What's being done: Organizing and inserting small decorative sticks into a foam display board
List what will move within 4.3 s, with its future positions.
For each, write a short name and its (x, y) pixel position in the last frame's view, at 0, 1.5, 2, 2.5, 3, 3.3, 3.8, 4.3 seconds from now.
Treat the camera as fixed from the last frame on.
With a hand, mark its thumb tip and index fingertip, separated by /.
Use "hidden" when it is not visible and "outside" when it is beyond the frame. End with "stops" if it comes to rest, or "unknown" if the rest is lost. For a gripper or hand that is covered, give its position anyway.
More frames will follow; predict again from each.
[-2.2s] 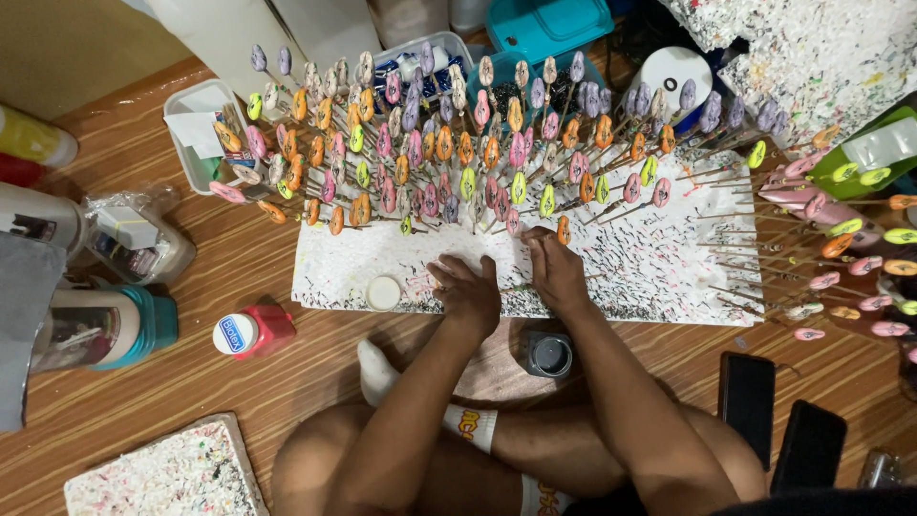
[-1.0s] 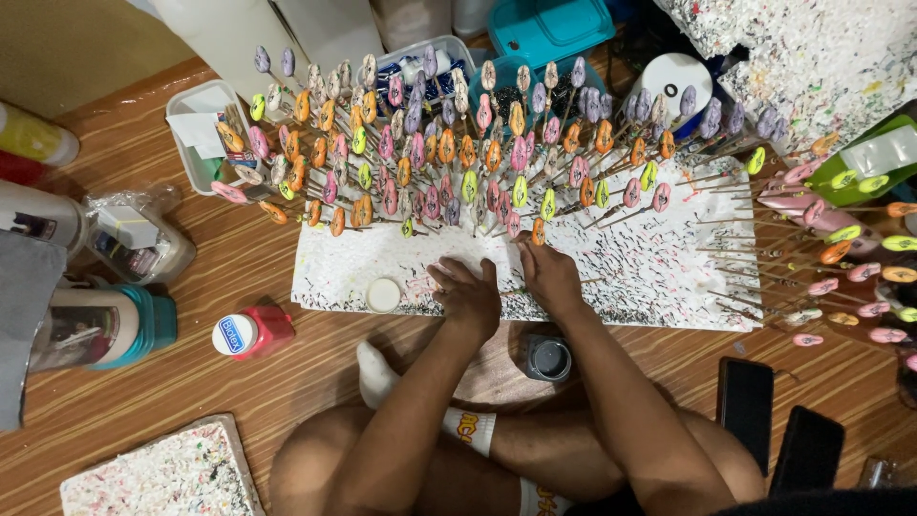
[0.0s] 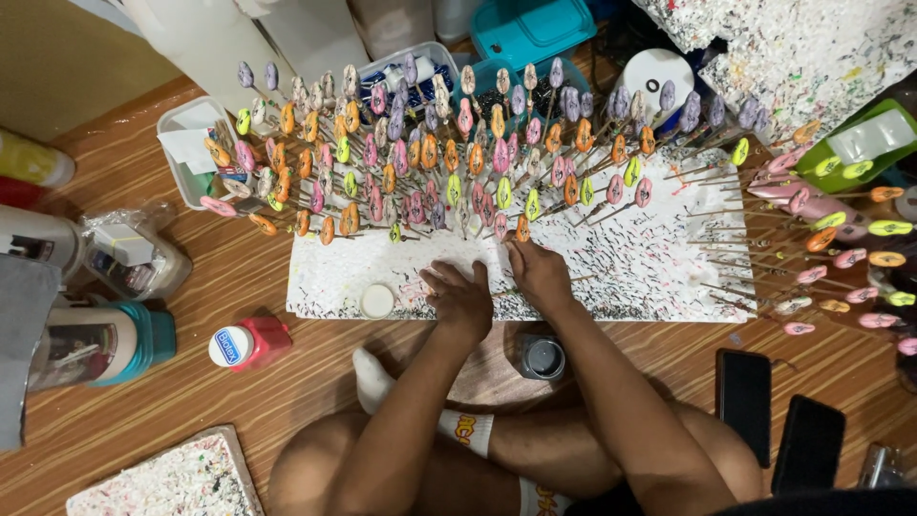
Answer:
stick with neon yellow slipper ornament: (739, 152) (739, 152) (739, 152) (739, 152) (742, 154) (755, 163) (758, 221) (608, 249)
left hand: (469, 292)/(474, 265) (489, 315)/(479, 264) (493, 315)/(481, 267) (497, 317)/(484, 266) (500, 317)/(484, 266) (498, 318)/(485, 267) (493, 314)/(487, 267) (481, 299)/(485, 269)
right hand: (510, 247)/(510, 250) (657, 262)/(659, 251) (668, 231)/(677, 226) (692, 187)/(700, 179) (695, 177)/(695, 170) (706, 177)/(703, 170) (692, 232)/(690, 228) (561, 260)/(564, 256)

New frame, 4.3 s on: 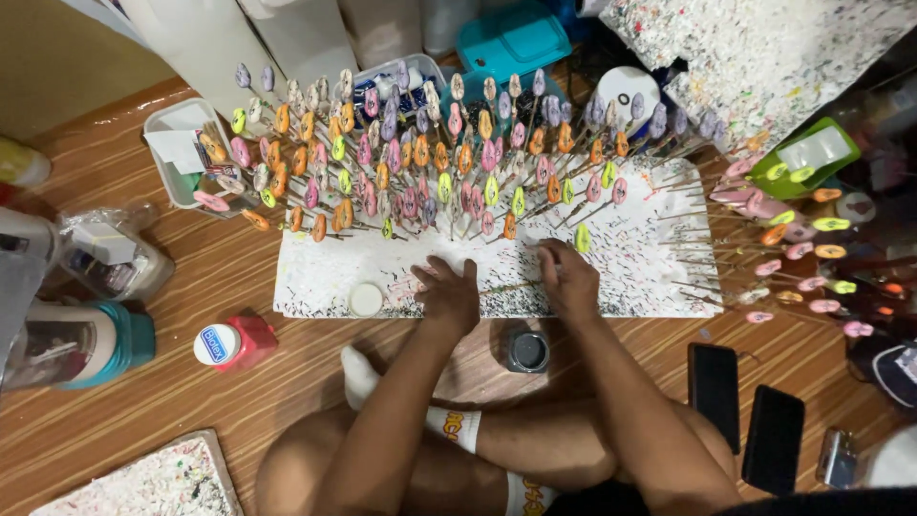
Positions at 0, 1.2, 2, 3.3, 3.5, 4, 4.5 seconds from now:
stick with neon yellow slipper ornament: (582, 238) (530, 217) (522, 217) (526, 213) stops
right hand: (538, 250)/(540, 246) (518, 237)/(515, 233) stops

